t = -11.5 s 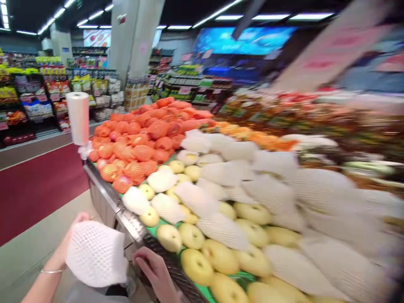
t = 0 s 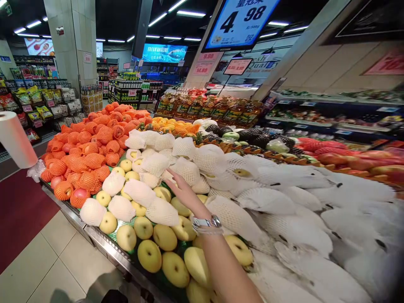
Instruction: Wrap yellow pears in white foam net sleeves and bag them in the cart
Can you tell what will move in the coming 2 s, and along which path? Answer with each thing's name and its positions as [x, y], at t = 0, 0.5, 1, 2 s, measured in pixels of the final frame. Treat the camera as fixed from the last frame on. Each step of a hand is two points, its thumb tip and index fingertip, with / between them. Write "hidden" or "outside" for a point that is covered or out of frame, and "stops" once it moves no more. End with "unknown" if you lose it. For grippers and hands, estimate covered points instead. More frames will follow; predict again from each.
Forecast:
right hand: [165, 178]/[165, 168] outside/[113, 279] outside outside

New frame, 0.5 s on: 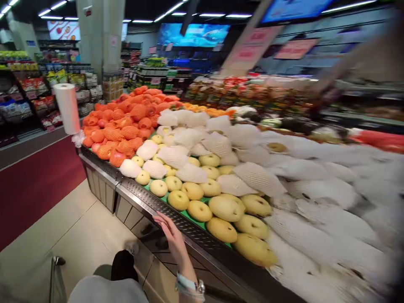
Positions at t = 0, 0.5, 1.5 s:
white foam net sleeve: hidden outside [44, 271]
right hand: [162, 220]/[156, 213] [77, 286]/[83, 275] [74, 276]/[72, 261]

